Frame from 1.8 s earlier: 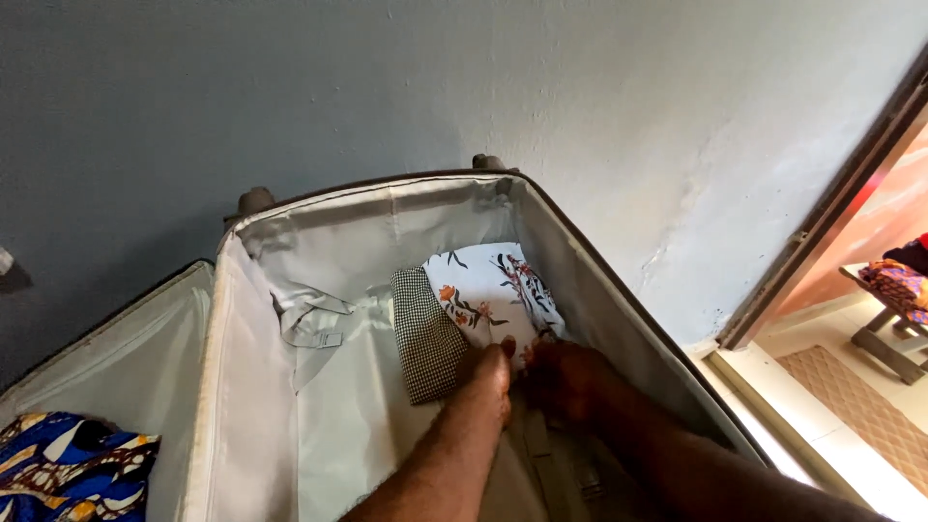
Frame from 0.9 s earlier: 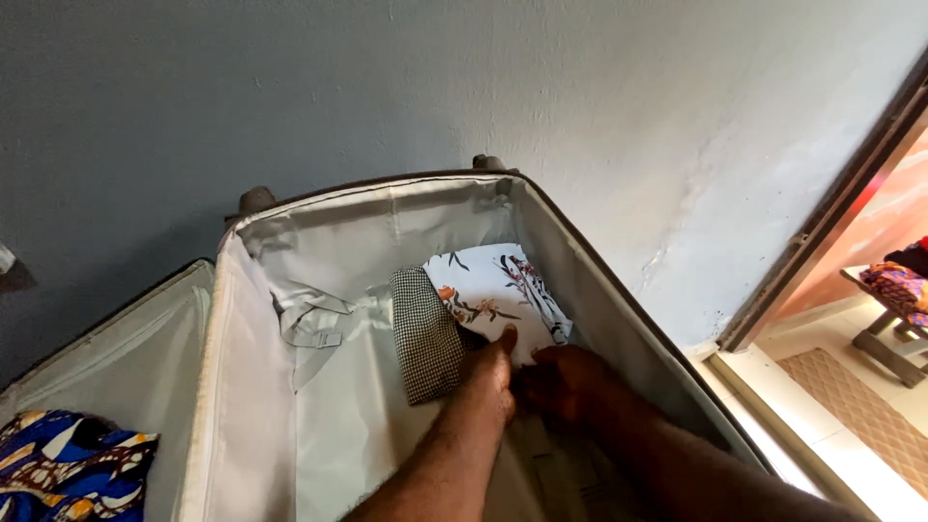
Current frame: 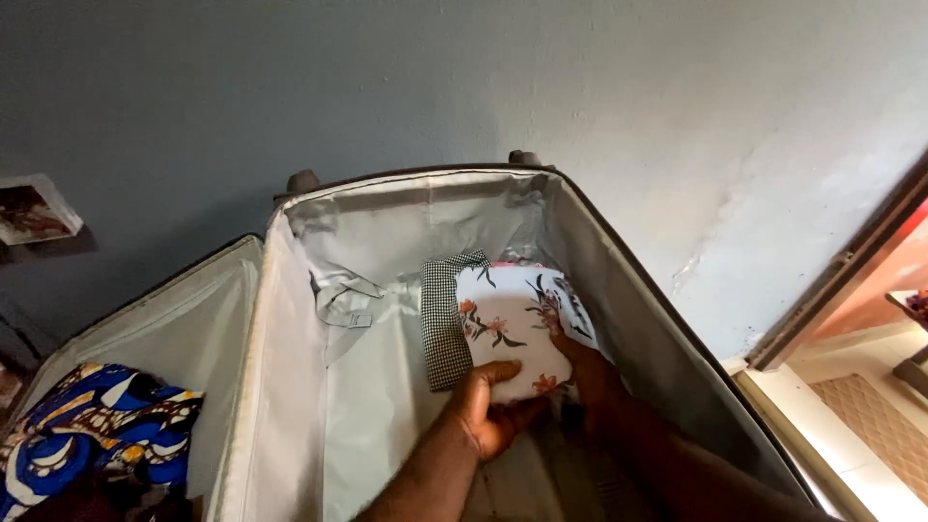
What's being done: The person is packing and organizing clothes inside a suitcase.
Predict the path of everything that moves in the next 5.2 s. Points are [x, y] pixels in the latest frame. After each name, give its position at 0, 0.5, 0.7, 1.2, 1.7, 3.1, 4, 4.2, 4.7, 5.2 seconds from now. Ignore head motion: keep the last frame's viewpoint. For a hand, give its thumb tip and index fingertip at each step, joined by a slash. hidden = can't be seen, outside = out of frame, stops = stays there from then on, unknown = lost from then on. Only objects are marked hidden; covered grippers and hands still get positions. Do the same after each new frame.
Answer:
white floral folded garment: [512, 328] [523, 409] [522, 412] [502, 429] [511, 428] [527, 434] [515, 439] [503, 456] [487, 461] [511, 422]
blue-grey garment with dark leaf print: [576, 312] [566, 345] [582, 403] [569, 388] [600, 366] stops
left hand: [516, 364]/[526, 361] [497, 378]/[522, 385] [490, 386]/[505, 390] [478, 402]/[484, 411] [474, 382]/[490, 393] [469, 381]/[505, 393] [438, 346]/[456, 363] [432, 371]/[445, 355] [388, 334]/[403, 345] [471, 373]/[436, 365]
right hand: [555, 333]/[539, 347] [557, 403]/[534, 410] [562, 368]/[544, 383] [568, 408]/[571, 391] [537, 387]/[538, 394] [533, 343]/[519, 346] [525, 375]/[516, 388] [510, 387]/[499, 393] [505, 384]/[502, 357] [555, 371]/[543, 366]

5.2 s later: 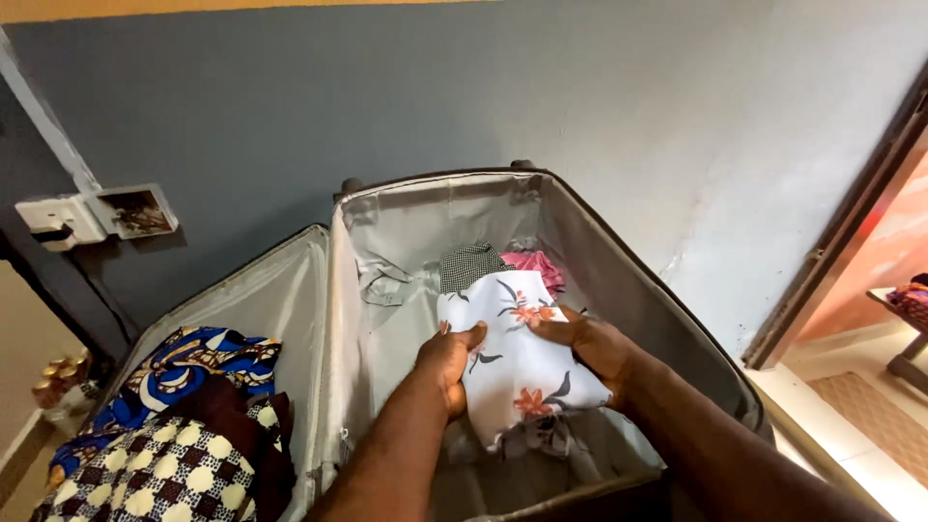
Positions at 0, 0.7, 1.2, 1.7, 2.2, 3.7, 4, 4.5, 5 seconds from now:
white floral folded garment: [518, 358] [517, 357] [444, 333] [339, 353] [284, 358] [259, 365] [268, 356] [249, 356] [256, 359]
left hand: [483, 320]/[454, 323] [506, 345]/[515, 342] [372, 328]/[402, 310] [196, 389]/[221, 307] [128, 405]/[154, 331] [157, 393]/[167, 345] [156, 386]/[162, 353] [131, 398]/[117, 352] [161, 395]/[140, 356]
right hand: [549, 310]/[541, 312] [553, 331]/[545, 329] [419, 336]/[413, 322] [283, 362]/[288, 340] [237, 400]/[246, 356] [176, 392]/[209, 336] [225, 413]/[239, 390] [174, 411]/[189, 378] [191, 416]/[208, 382]

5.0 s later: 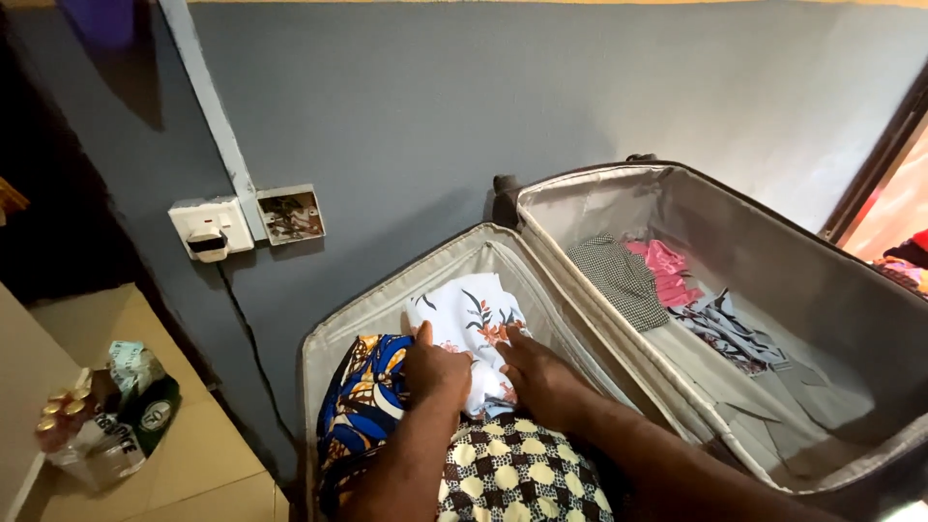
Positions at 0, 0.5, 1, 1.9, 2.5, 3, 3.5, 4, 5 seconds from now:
left hand: [466, 357]/[424, 324] [456, 312]/[436, 304] [454, 304]/[447, 303] [558, 255]/[593, 229] [621, 224]/[642, 221] [624, 223]/[645, 234] [646, 224]/[650, 241] [626, 284]/[622, 309] [615, 308]/[603, 324]
right hand: [507, 373]/[502, 343] [511, 338]/[507, 318] [494, 347]/[486, 330] [788, 212]/[688, 231] [802, 229]/[719, 257] [800, 239]/[725, 270] [780, 221]/[724, 252] [751, 251]/[710, 281] [685, 289]/[664, 309]

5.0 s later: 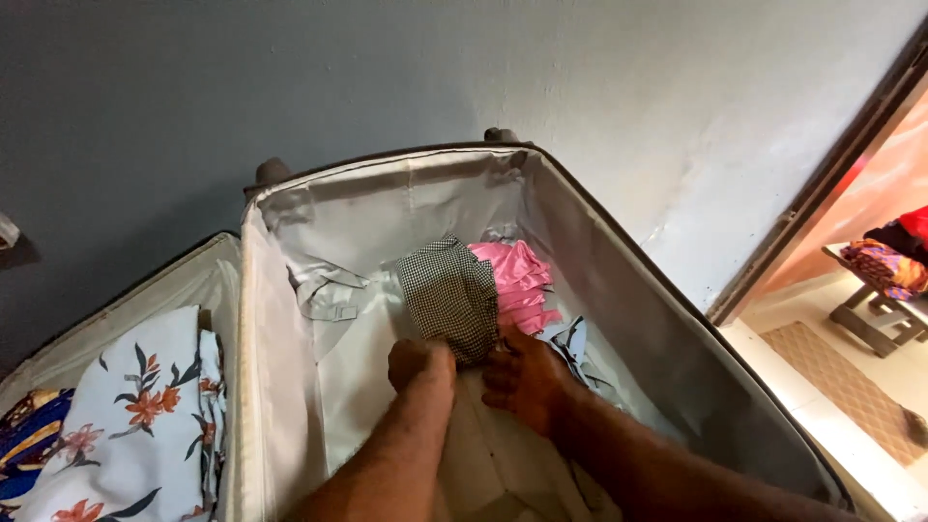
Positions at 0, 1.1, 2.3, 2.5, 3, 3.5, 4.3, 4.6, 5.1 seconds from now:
black-and-white small-check garment: [448, 299] [471, 393] [459, 424] [470, 403] [486, 405] [494, 384] [456, 353] [406, 377] [417, 410]
left hand: [443, 341]/[435, 357] [451, 363]/[424, 390] [408, 418]/[418, 433] [429, 398]/[420, 413] [453, 350]/[429, 375] [445, 336]/[436, 357] [421, 325]/[428, 322] [375, 362]/[374, 342] [361, 388]/[386, 380]
right hand: [511, 329]/[491, 349] [491, 404]/[485, 395] [496, 382]/[497, 362] [497, 354]/[472, 378] [501, 381]/[504, 370] [506, 370]/[506, 371] [462, 338]/[463, 340] [413, 366]/[400, 373] [441, 408]/[453, 424]

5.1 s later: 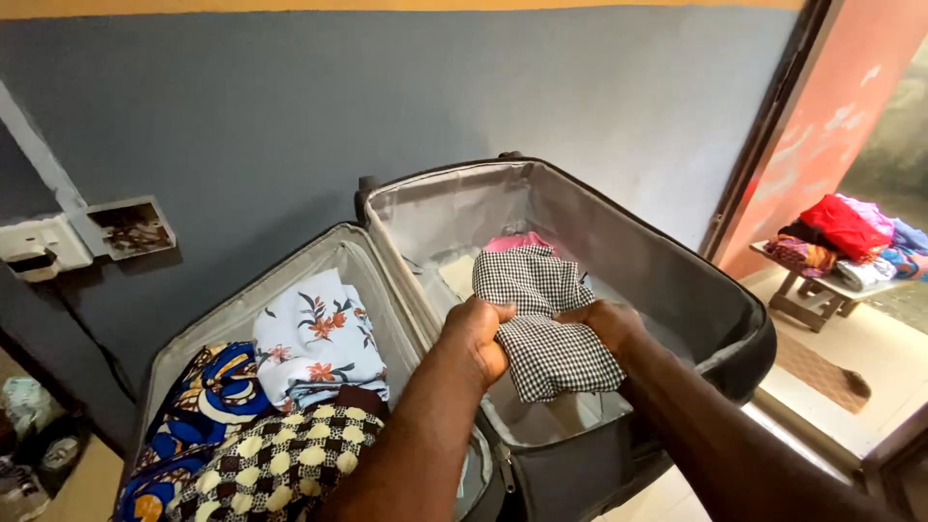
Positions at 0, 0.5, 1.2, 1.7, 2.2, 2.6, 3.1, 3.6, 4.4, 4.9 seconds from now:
black-and-white small-check garment: [542, 322] [514, 315] [382, 336] [363, 358] [332, 365] [336, 365] [348, 353] [357, 365] stops
left hand: [510, 305]/[512, 310] [459, 287]/[457, 297] [336, 347]/[340, 328] [319, 352]/[323, 369] [303, 363]/[295, 362] [323, 344]/[326, 325] [347, 372]/[356, 353] [309, 300]/[346, 304] [374, 278]/[453, 270] [406, 269]/[479, 267]
right hand: [560, 316]/[564, 333] [537, 311]/[533, 319] [392, 326]/[407, 295] [395, 343]/[384, 322] [356, 363]/[369, 292] [362, 352]/[343, 319] [368, 389]/[354, 375] [387, 311]/[405, 286] [623, 278]/[559, 298] [644, 273]/[582, 297]

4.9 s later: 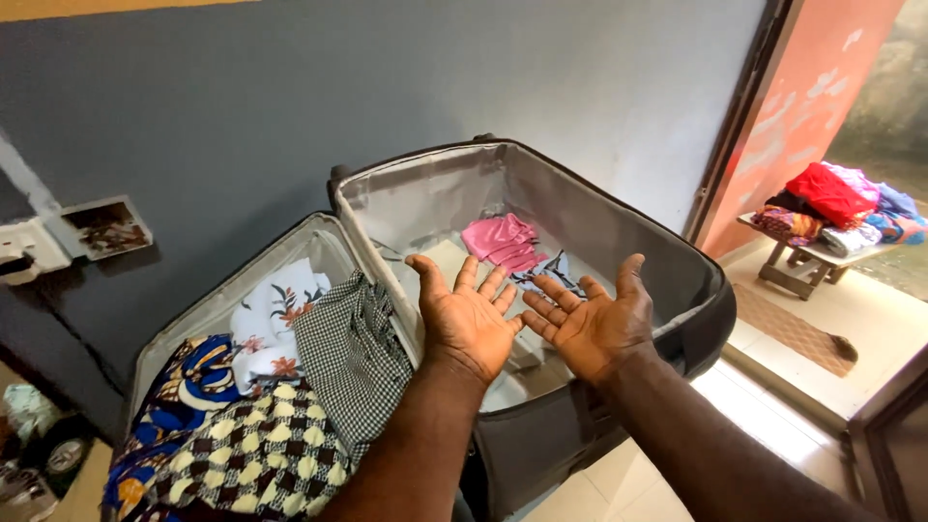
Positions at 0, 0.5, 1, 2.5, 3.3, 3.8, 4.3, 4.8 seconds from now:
left hand: [405, 262]/[478, 257] [433, 240]/[498, 253] [478, 230]/[524, 240] [488, 244]/[509, 246] [497, 250]/[501, 258] [518, 267]/[499, 273] [498, 244]/[495, 268] [501, 259]/[499, 277]
right hand: [644, 256]/[582, 283] [637, 252]/[591, 285] [644, 221]/[607, 257] [579, 235]/[562, 262] [565, 249]/[554, 276] [561, 251]/[548, 275] [563, 252]/[556, 273] [562, 256]/[560, 276]

